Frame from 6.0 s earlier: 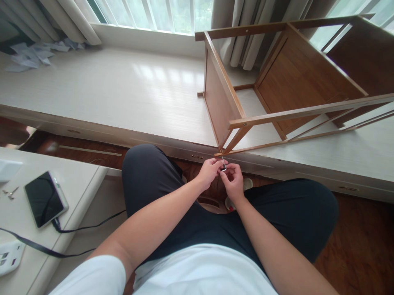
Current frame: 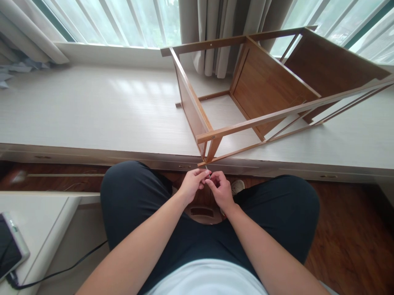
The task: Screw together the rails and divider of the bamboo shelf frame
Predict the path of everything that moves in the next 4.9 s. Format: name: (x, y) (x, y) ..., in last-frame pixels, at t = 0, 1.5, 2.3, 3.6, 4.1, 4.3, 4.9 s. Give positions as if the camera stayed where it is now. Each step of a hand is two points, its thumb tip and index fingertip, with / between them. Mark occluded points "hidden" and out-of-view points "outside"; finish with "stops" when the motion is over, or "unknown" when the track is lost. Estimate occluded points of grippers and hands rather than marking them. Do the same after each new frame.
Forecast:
right hand: (207, 180)/(210, 180) (205, 180)/(209, 176) (209, 177)/(209, 179) (212, 172)/(210, 182) (206, 180)/(209, 180) stops

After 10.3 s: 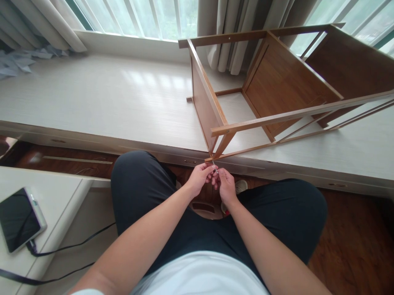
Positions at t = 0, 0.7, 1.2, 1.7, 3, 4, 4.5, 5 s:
right hand: (220, 169)/(214, 177) (218, 168)/(215, 178) (222, 169)/(216, 177) (212, 175)/(216, 174) (212, 175)/(213, 172) (217, 172)/(213, 174) (219, 171)/(213, 177) (219, 169)/(214, 177)

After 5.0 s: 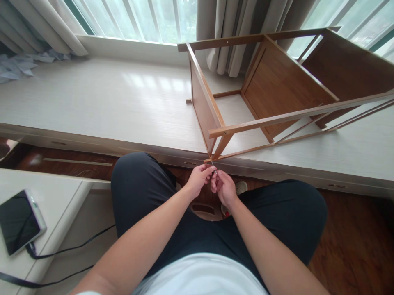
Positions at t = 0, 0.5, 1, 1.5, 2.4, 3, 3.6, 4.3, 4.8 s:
right hand: (218, 170)/(214, 178) (214, 173)/(215, 179) (222, 168)/(217, 177) (217, 173)/(218, 174) (211, 176)/(214, 176) (216, 173)/(213, 178) stops

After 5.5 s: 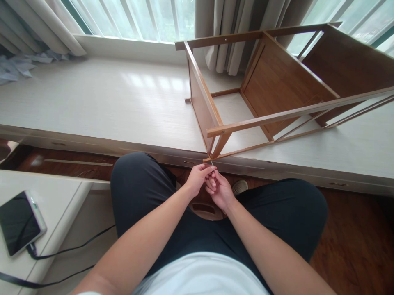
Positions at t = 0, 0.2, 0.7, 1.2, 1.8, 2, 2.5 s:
bamboo shelf frame: (279, 86) (279, 86) (279, 86) (279, 86) (279, 86) (268, 88) (241, 95)
left hand: (217, 167)/(215, 170) (217, 167)/(216, 170) (217, 167)/(216, 169) (213, 163)/(210, 165) (199, 158)/(199, 157) (185, 151)/(185, 152) (161, 143)/(158, 143)

